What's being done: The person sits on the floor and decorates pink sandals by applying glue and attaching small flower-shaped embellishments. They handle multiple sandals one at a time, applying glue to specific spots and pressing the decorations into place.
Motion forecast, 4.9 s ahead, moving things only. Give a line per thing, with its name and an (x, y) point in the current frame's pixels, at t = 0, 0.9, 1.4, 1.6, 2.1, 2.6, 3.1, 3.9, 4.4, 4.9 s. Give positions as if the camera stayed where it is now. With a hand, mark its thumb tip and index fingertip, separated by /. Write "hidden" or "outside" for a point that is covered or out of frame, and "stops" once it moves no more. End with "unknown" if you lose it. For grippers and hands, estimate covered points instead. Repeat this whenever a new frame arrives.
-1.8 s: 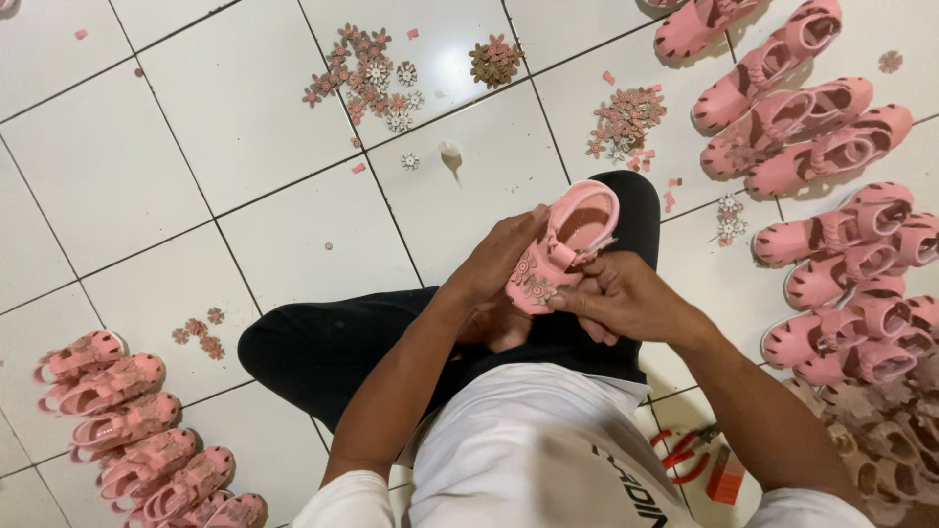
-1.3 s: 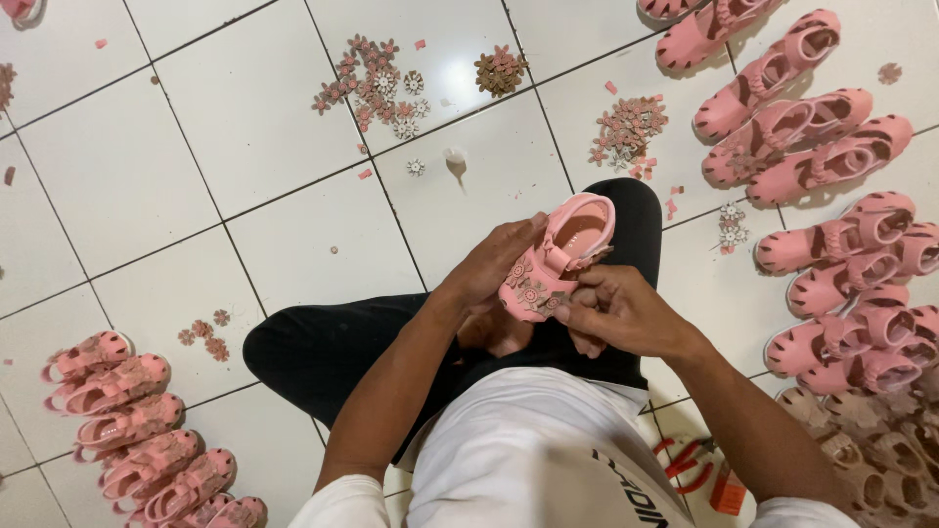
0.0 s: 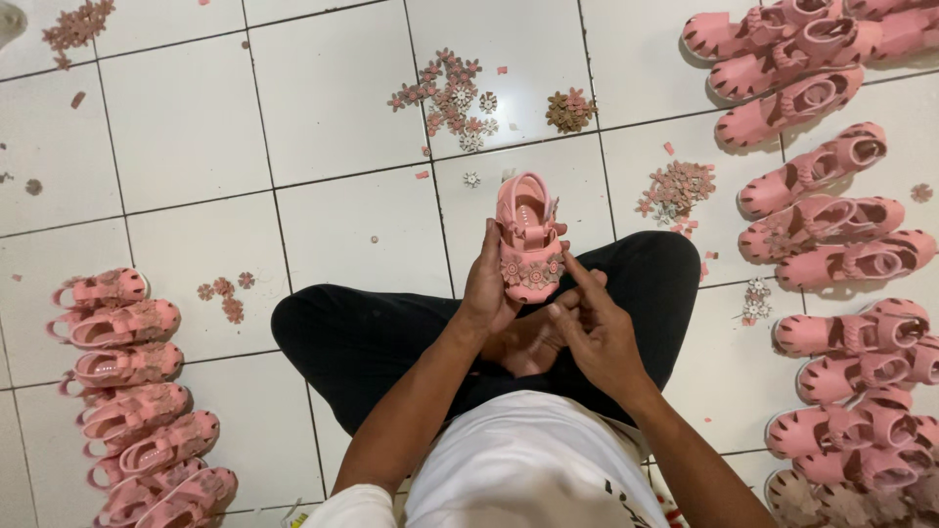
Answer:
pink sandal with several flowers: (528, 239) (526, 265) (482, 249) (460, 252) (340, 267) (220, 438) (189, 467) stops
pink sandal with toe cutouts: hidden hidden hidden hidden hidden hidden hidden (920, 30) (920, 30) (896, 68)
left hand: (487, 221)/(543, 212) (497, 243)/(533, 242) (469, 237)/(494, 239) (453, 236)/(474, 233) (337, 268)/(340, 239) (234, 427)/(200, 452) (229, 410)/(188, 421) (571, 239)/(577, 216) (650, 180)/(665, 135) (634, 189)/(650, 144)
right hand: (555, 311)/(566, 257) (531, 266)/(539, 247) (500, 263)/(503, 241) (476, 257)/(477, 236) (376, 294)/(342, 254) (372, 286)/(355, 261) (427, 285)/(417, 265) (626, 261)/(627, 250) (904, 33)/outside (910, 44)/outside

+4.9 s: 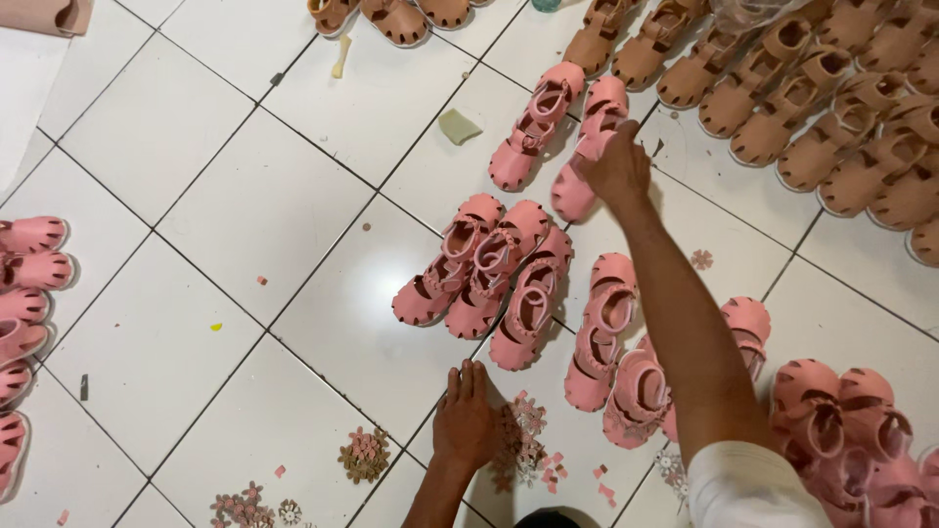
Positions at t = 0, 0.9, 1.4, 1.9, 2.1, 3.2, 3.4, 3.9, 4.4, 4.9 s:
pink sandal with toe cutouts: (584, 176) outside outside outside outside outside outside outside outside outside
left hand: (494, 411)/(473, 361) outside/(455, 523) outside outside outside outside outside outside outside outside
right hand: (574, 157)/(622, 119) outside outside outside outside outside outside outside outside outside/(376, 518)

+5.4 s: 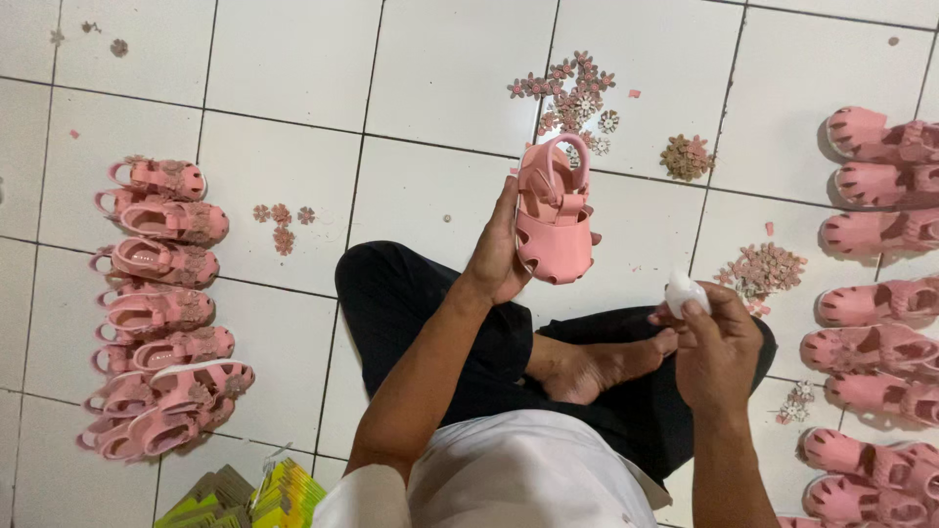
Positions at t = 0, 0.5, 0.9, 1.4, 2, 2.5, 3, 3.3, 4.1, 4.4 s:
pink sandal with toe cutouts: (555, 211) (550, 215) (550, 214) (553, 214) (558, 217) (558, 220) (546, 220) (497, 221) (488, 216) (487, 217)
small white glue bottle: (685, 298) (674, 341) (665, 334) (665, 328) (663, 326) (662, 327) (694, 318) (660, 240) (625, 197) (625, 197)
left hand: (508, 174)/(570, 179) (500, 188)/(550, 180) (498, 188)/(548, 174) (503, 189)/(552, 177) (508, 191)/(558, 184) (509, 192)/(556, 184) (498, 195)/(544, 188) (453, 195)/(504, 188) (445, 192)/(493, 185) (445, 193)/(491, 187)
right hand: (690, 303)/(689, 287) (673, 342)/(693, 327) (669, 335)/(686, 315) (664, 335)/(684, 313) (660, 332)/(678, 310) (660, 333)/(676, 313) (690, 320)/(708, 305) (652, 242)/(661, 232) (553, 197)/(574, 187) (563, 192)/(566, 189)

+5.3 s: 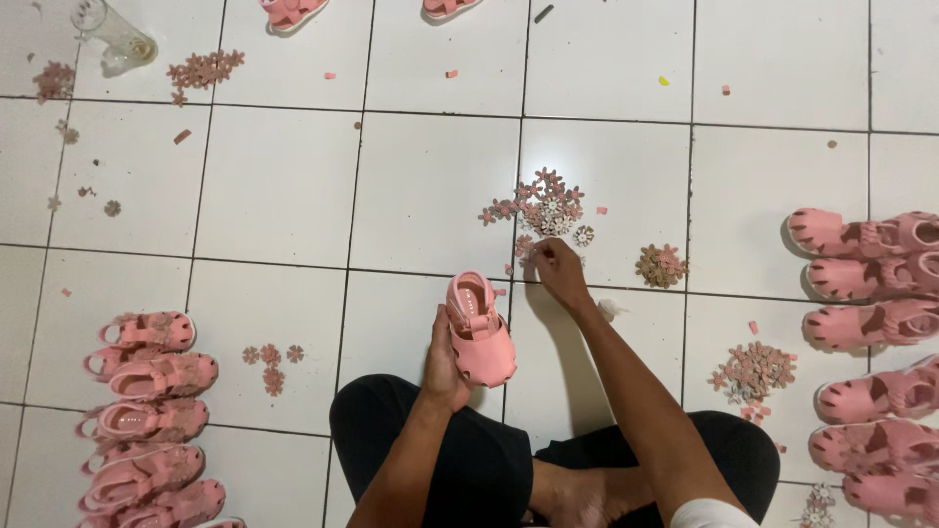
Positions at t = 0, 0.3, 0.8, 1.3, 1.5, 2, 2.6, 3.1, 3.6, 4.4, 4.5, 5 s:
pink sandal with toe cutouts: (480, 330) (483, 321) (507, 325) (531, 348) (531, 351) (533, 351) (552, 388) (571, 409) (572, 411) (574, 402) (569, 397) (544, 370)
small flower embellishment: (534, 252) (533, 232) (579, 306) (550, 422) (549, 418) (552, 423) (556, 435) (562, 473) (563, 468) (568, 458) (565, 452) (577, 436)
left hand: (439, 310)/(483, 300) (444, 298)/(490, 293) (465, 309)/(514, 306) (481, 331)/(523, 314) (482, 335)/(523, 315) (483, 335)/(522, 313) (515, 348)/(562, 352) (540, 361)/(575, 384) (544, 360)/(574, 388) (542, 361)/(577, 387) (539, 354)/(576, 383) (497, 358)/(542, 356)
right hand: (531, 240)/(532, 231) (531, 229)/(532, 214) (585, 315)/(572, 311) (563, 422)/(565, 415) (561, 418)/(566, 414) (563, 416)/(569, 420) (580, 438)/(576, 394) (562, 458)/(545, 427) (573, 470)/(572, 461) (562, 447)/(558, 436) (568, 446)/(561, 424) (582, 424)/(588, 412)

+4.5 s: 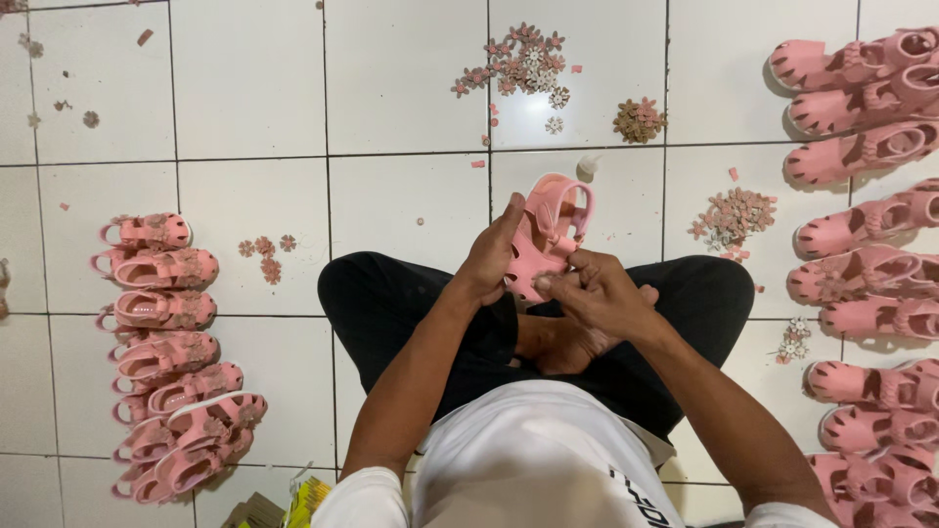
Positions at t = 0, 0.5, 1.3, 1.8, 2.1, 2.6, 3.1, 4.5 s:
pink sandal with toe cutouts: (546, 241) (520, 217) (535, 236) (547, 252) (520, 215) (510, 215) (505, 220) (513, 244)
small white glue bottle: (587, 167) (587, 167) (587, 167) (587, 167) (587, 167) (587, 167) (587, 167) (599, 250)
small flower embellishment: (541, 283) (548, 257) (541, 275) (532, 296) (545, 253) (531, 245) (521, 247) hidden
left hand: (513, 198)/(552, 229) (472, 204)/(518, 209) (496, 195)/(540, 213) (520, 206)/(554, 232) (472, 192)/(523, 189) (464, 201)/(513, 198) (462, 194)/(508, 190) (486, 225)/(489, 213)
right hand: (547, 285)/(541, 271) (557, 258)/(563, 246) (555, 281)/(552, 244) (540, 297)/(540, 297) (545, 274)/(570, 232) (541, 282)/(551, 253) (572, 178)/(607, 146) (601, 260)/(610, 234)

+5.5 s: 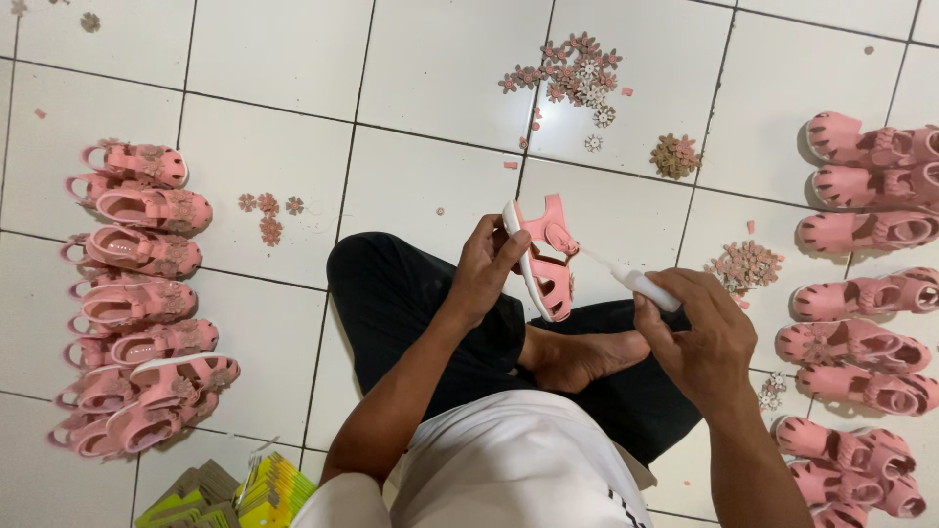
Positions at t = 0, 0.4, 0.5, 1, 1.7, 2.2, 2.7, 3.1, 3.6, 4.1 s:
pink sandal with toe cutouts: (543, 258) (544, 260) (543, 260) (544, 261) (530, 255) (498, 251) (511, 221) (517, 176) (516, 171) (548, 210)
small white glue bottle: (648, 289) (647, 289) (647, 289) (652, 290) (662, 281) (644, 201) (636, 206) hidden hidden hidden
small flower embellishment: hidden hidden hidden hidden hidden (532, 276) (541, 245) (546, 198) (544, 192) (580, 233)
small flower embellishment: hidden hidden hidden hidden hidden hidden hidden hidden (575, 103) (594, 199)
left hand: (524, 235)/(523, 223) (524, 236)/(525, 226) (525, 234)/(525, 226) (527, 236)/(526, 226) (507, 231)/(512, 222) (468, 231)/(477, 216) (482, 200)/(491, 193) (491, 150)/(501, 149) (487, 144)/(500, 144) (517, 188)/(527, 177)
right hand: (640, 295)/(658, 275) (639, 295)/(657, 277) (639, 293)/(657, 277) (642, 297)/(659, 276) (660, 290)/(676, 272) (632, 194)/(648, 189) (572, 201)/(578, 195) (563, 85)/(566, 79) (584, 94)/(583, 96) (606, 205)/(605, 197)

